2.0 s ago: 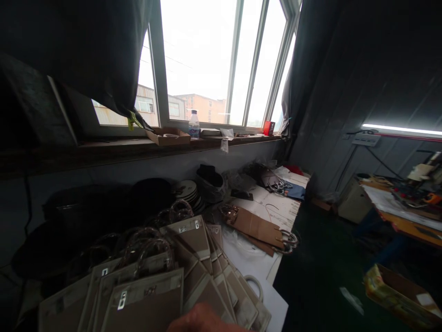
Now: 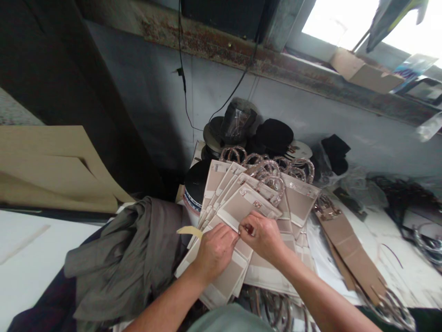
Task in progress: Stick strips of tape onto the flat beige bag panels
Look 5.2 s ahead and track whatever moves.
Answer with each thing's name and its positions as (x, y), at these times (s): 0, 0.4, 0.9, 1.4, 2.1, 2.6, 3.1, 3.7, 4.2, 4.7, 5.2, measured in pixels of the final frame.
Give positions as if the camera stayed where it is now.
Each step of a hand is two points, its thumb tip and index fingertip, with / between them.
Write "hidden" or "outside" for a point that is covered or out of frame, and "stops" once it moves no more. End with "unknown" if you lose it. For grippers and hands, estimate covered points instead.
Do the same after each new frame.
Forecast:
long masking tape strip: (191, 231) (233, 246) (233, 244) (236, 249) (259, 272) (259, 258) (242, 250) (243, 247) (259, 253) (271, 251) (230, 212)
left hand: (237, 239)/(240, 244) (237, 244)/(234, 249) (235, 242)/(231, 248) (238, 257)/(236, 240) (266, 273)/(267, 271) (260, 259)/(262, 261) (247, 248)/(248, 255) (249, 249)/(248, 249) (266, 257)/(267, 249) (274, 253)/(271, 256) (261, 228)/(266, 230)
right hand: (247, 227)/(245, 230) (247, 191)/(245, 194) (246, 191)/(247, 190) (262, 223)/(256, 221) (272, 271)/(271, 273) (268, 256)/(269, 261) (266, 208)/(262, 211) (275, 205)/(271, 205) (273, 252)/(271, 259) (278, 249)/(275, 249) (288, 211)/(284, 213)

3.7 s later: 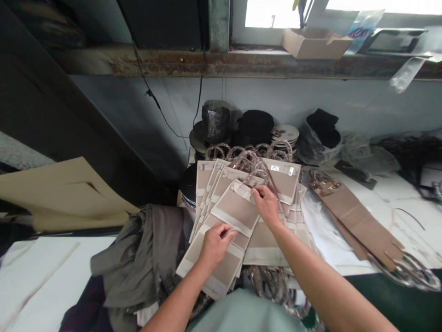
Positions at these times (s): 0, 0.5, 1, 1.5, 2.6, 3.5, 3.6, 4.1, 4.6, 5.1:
beige bag panel with handles: (220, 235) (220, 235) (220, 235) (220, 235) (225, 236) (245, 253) (235, 247) stops
long masking tape strip: (230, 231) (240, 233) (250, 230) (209, 203) (192, 217) (206, 222) (206, 226) (205, 229) (201, 221) (195, 206)
left hand: (235, 232)/(235, 233) (246, 235)/(247, 229) (251, 231)/(251, 234) (239, 212)/(244, 213) (228, 201)/(229, 203) (248, 214)/(249, 217) (247, 217)/(249, 219) (248, 222)/(245, 206) (248, 228)/(250, 220) (237, 215)/(243, 218)
right hand: (254, 189)/(253, 191) (250, 230)/(250, 236) (257, 227)/(254, 227) (265, 192)/(262, 195) (255, 179)/(260, 175) (308, 212)/(305, 208) (310, 210)/(312, 200) (252, 219)/(249, 220) (253, 216)/(253, 222) (249, 200)/(250, 204)

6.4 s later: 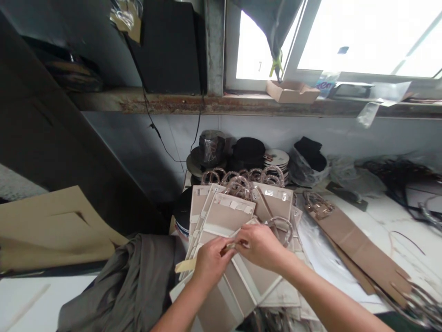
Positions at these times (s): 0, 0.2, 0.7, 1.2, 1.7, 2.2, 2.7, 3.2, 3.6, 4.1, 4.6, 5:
long masking tape strip: (186, 266) (189, 261) (182, 278) (181, 279) (187, 274) (204, 267) (221, 255) (233, 246) (241, 240) (245, 245) (252, 242) (251, 245)
left hand: (234, 250)/(236, 244) (235, 249)/(236, 255) (226, 248)/(227, 253) (223, 253)/(226, 248) (236, 246)/(233, 250) (255, 252)/(251, 259) unknown
right hand: (242, 244)/(241, 247) (244, 245)/(245, 250) (221, 201)/(221, 205) (222, 195)/(223, 191) (242, 246)/(241, 251) (265, 247)/(264, 251) (246, 234)/(252, 234) (275, 200)/(272, 204) (285, 192)/(284, 195) (287, 191)/(290, 183) (274, 218)/(271, 213) (262, 242)/(263, 246)

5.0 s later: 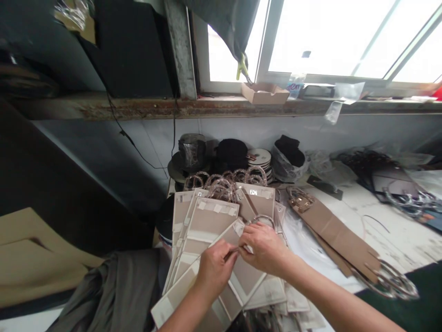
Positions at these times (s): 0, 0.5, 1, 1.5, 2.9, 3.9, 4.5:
beige bag panel with handles: (218, 281) (218, 281) (218, 281) (218, 281) (218, 281) (219, 284) (202, 273)
long masking tape strip: (233, 251) (190, 272) (191, 268) (188, 272) (219, 244) (186, 302) (179, 285)
left hand: (236, 252)/(239, 255) (232, 252)/(235, 255) (226, 256)/(232, 251) (232, 249)/(229, 235) (222, 244)/(224, 244) (216, 252)/(217, 254) (190, 230)/(192, 231)
right hand: (243, 247)/(245, 251) (254, 191)/(254, 194) (257, 190)/(258, 186) (238, 232)/(235, 228) (243, 187)/(243, 189) (260, 255)/(258, 247) (226, 243)/(229, 235)

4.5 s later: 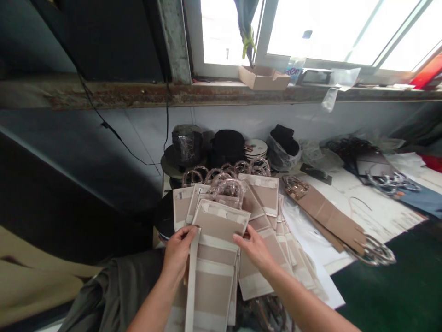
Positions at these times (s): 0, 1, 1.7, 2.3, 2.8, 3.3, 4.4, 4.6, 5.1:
beige bag panel with handles: (214, 269) (289, 246) (343, 217) (336, 220) stops
long masking tape strip: (191, 286) hidden hidden (246, 309) outside outside (213, 304) (211, 306) (203, 318)
right hand: (235, 237)/(236, 228) (361, 225)/(328, 211) (309, 205)/(313, 195) (261, 271)/(255, 261) (234, 285)/(230, 272) (227, 272)/(226, 279) (240, 218)/(242, 221) (240, 219)/(243, 218) (236, 227)/(235, 224)

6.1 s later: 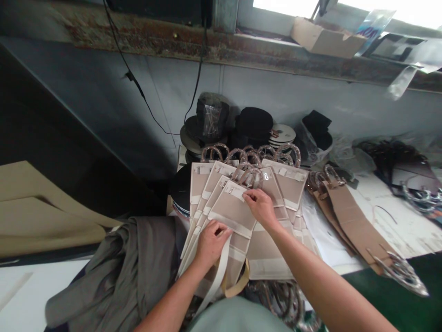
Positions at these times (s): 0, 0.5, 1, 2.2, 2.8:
beige bag panel with handles: (224, 234) (226, 234) (233, 246) (200, 240) (200, 240)
long masking tape strip: (220, 275) (217, 276) (207, 287) (207, 284) (217, 285)
left hand: (229, 230)/(227, 236) (226, 228)/(225, 233) (229, 234)/(226, 239) (227, 236)/(223, 229) (236, 239)/(241, 240)
right hand: (245, 195)/(244, 198) (247, 195)/(248, 193) (261, 209)/(268, 215) (223, 238)/(223, 237) (243, 238)/(245, 240)

